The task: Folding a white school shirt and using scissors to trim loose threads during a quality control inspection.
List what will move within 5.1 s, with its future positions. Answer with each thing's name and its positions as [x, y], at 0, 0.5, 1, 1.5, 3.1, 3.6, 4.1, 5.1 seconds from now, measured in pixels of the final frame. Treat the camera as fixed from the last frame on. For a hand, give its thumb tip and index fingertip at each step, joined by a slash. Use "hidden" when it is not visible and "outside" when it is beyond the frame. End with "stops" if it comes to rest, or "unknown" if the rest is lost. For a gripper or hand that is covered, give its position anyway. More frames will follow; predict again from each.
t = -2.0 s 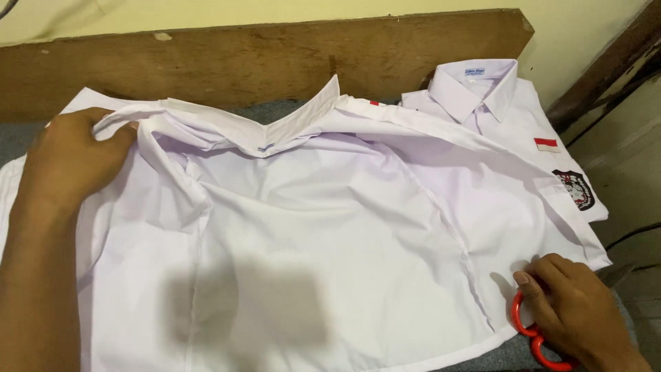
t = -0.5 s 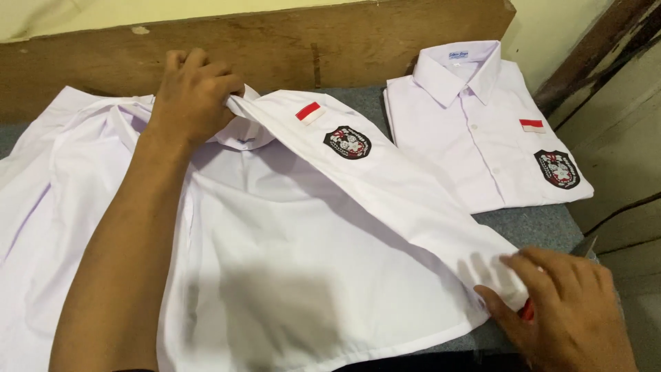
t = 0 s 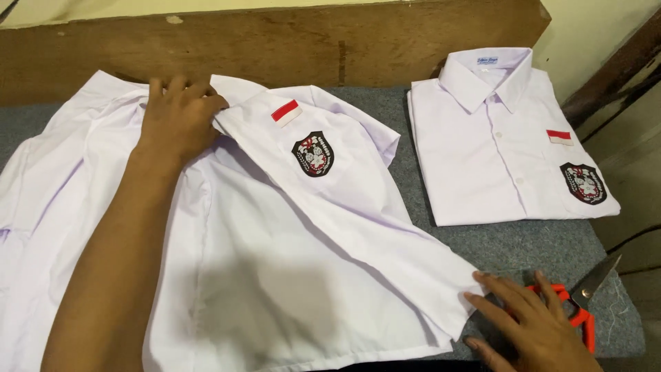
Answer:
unbuttoned white school shirt: [284, 222] [264, 221] [266, 220] [262, 228] hidden [260, 225] [257, 232] [253, 235]
red-handled scissors: [574, 303] [574, 303] [566, 300] [578, 322] [533, 261] stops
left hand: [205, 123]/[222, 108] [232, 147]/[264, 118] [233, 165]/[259, 131] [350, 363]/[364, 330] unknown
right hand: [471, 342]/[467, 295] [451, 333]/[440, 312] [491, 361]/[515, 281] [555, 332]/[542, 314] [483, 310]/[476, 295] [493, 320]/[486, 301] [499, 312]/[496, 300] unknown

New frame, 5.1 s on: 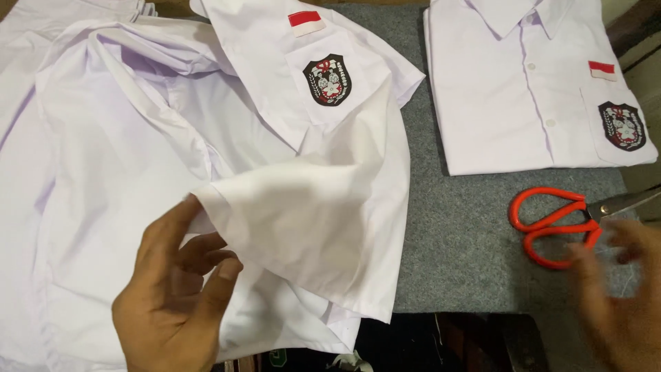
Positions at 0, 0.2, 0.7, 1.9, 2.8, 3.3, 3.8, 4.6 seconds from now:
unbuttoned white school shirt: [253, 176] [249, 176] [265, 181] [327, 189] [337, 179] [336, 186] [332, 179] [334, 177]
left hand: [230, 260]/[194, 202] [204, 258]/[164, 189] [215, 262]/[215, 269] [264, 37]/[228, 15] [281, 51]/[247, 0] [415, 144]/[408, 88] [413, 144]/[402, 88] [389, 93]/[393, 98]

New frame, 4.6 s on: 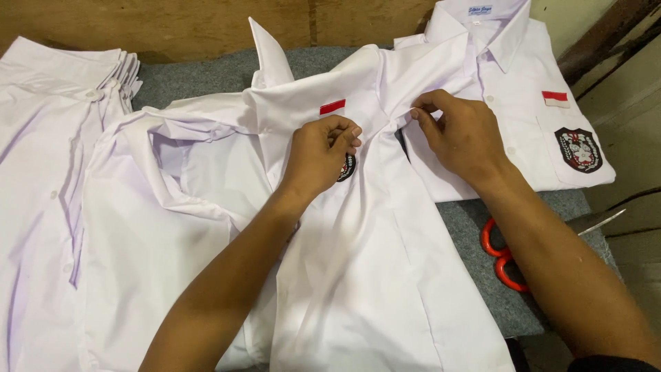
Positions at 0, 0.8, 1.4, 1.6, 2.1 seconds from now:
left hand: [354, 131]/[359, 135] [639, 163]/[660, 43] [353, 101]/[352, 77] [360, 108]/[363, 86] [381, 133]/[384, 126]
right hand: [422, 112]/[419, 104] [420, 116]/[418, 101] [388, 157]/[382, 155] [545, 61]/[535, 89] [424, 111]/[422, 105]

